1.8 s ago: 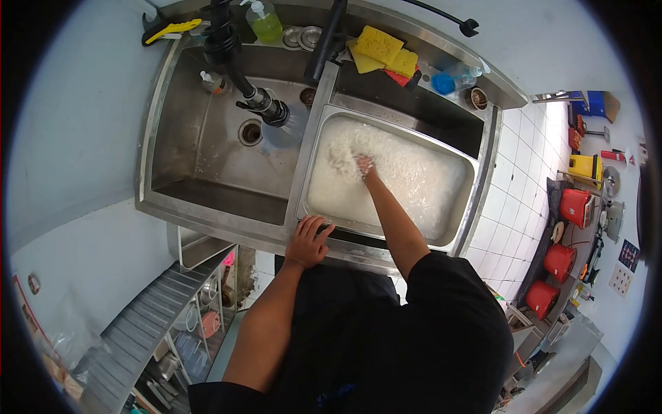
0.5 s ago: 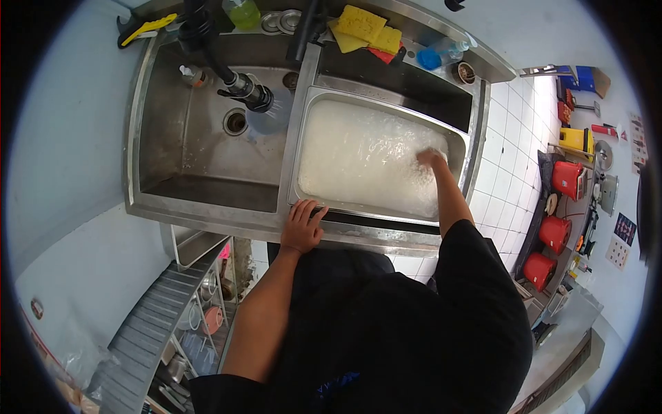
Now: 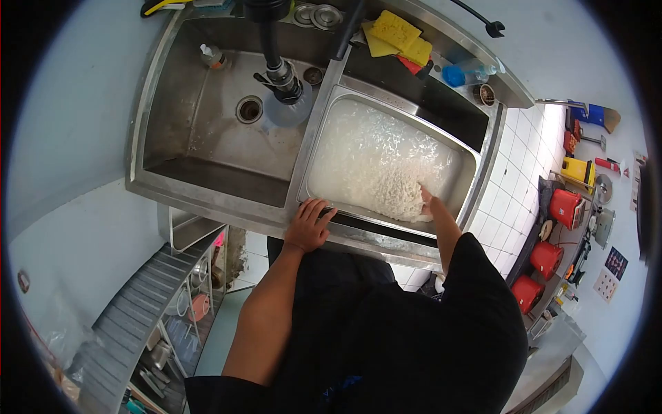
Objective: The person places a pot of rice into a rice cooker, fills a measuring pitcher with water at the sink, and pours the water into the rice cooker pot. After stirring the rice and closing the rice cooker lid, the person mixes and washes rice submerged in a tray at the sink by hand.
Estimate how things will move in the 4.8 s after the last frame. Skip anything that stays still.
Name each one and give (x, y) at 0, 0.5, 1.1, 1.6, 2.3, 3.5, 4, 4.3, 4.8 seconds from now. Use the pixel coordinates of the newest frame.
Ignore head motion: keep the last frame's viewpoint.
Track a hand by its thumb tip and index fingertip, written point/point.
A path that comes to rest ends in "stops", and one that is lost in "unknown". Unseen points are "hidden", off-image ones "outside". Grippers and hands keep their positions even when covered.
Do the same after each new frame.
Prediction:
white rice: (387, 171) (375, 170) (370, 160) (387, 162) (385, 164) (384, 163) (384, 163) (386, 159) (390, 165)
right hand: (414, 182)/(405, 193) (372, 172)/(355, 170) (358, 148)/(342, 141) (392, 154)/(392, 140) (412, 203)/(421, 195) (346, 157)/(332, 157) (366, 128)/(353, 118) (395, 135)/(384, 121) (431, 150)/(428, 150)

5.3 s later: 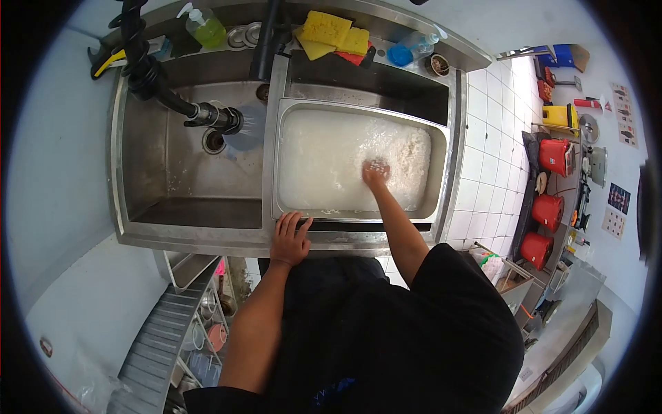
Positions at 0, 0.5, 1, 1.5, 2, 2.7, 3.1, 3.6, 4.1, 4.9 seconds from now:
right hand: (363, 166)/(369, 162) (327, 192)/(328, 179) (320, 151)/(323, 142) (372, 148)/(377, 135) (398, 149)/(407, 148) (365, 174)/(356, 187) (326, 179)/(324, 173) (355, 158)/(353, 150) (347, 194)/(349, 183) (332, 164)/(328, 152)

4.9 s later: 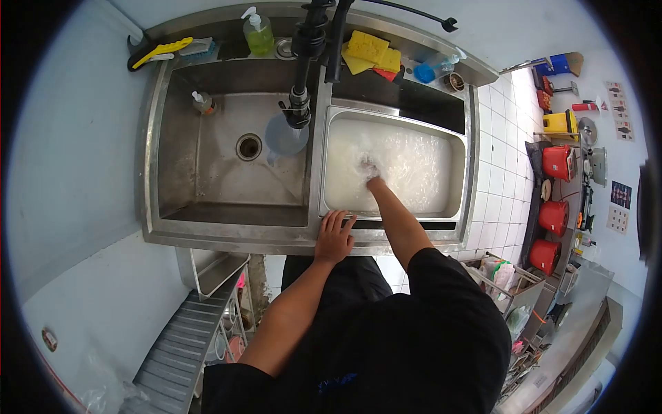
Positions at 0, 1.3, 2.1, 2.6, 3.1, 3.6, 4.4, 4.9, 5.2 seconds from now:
left hand: (349, 235)/(354, 216) (353, 143)/(359, 141) (365, 191)/(371, 202) (367, 223)/(373, 210) (352, 222)/(358, 209) (347, 218)/(353, 209) (359, 227)/(366, 216) (364, 226)/(372, 217) (364, 225)/(373, 216)
right hand: (361, 174)/(357, 162) (398, 184)/(394, 177) (403, 173)/(412, 154) (426, 200)/(427, 200) (393, 191)/(386, 187) (386, 228)/(376, 213) (396, 193)/(400, 169) (433, 189)/(432, 189) (438, 144)/(438, 145)

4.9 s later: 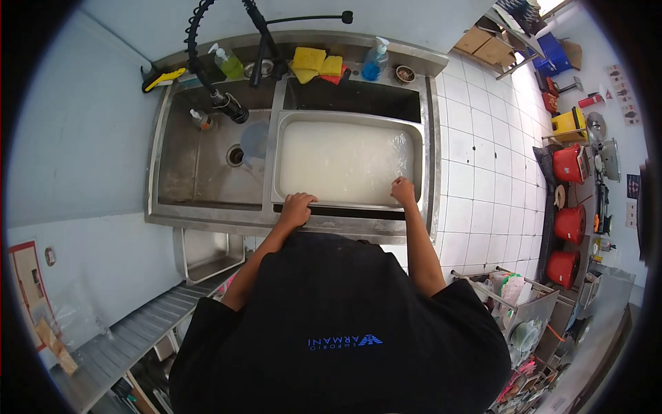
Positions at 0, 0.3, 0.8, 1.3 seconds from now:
right hand: (394, 181)/(395, 182) (397, 138)/(400, 139) (323, 134)/(326, 128) (385, 135)/(379, 129)

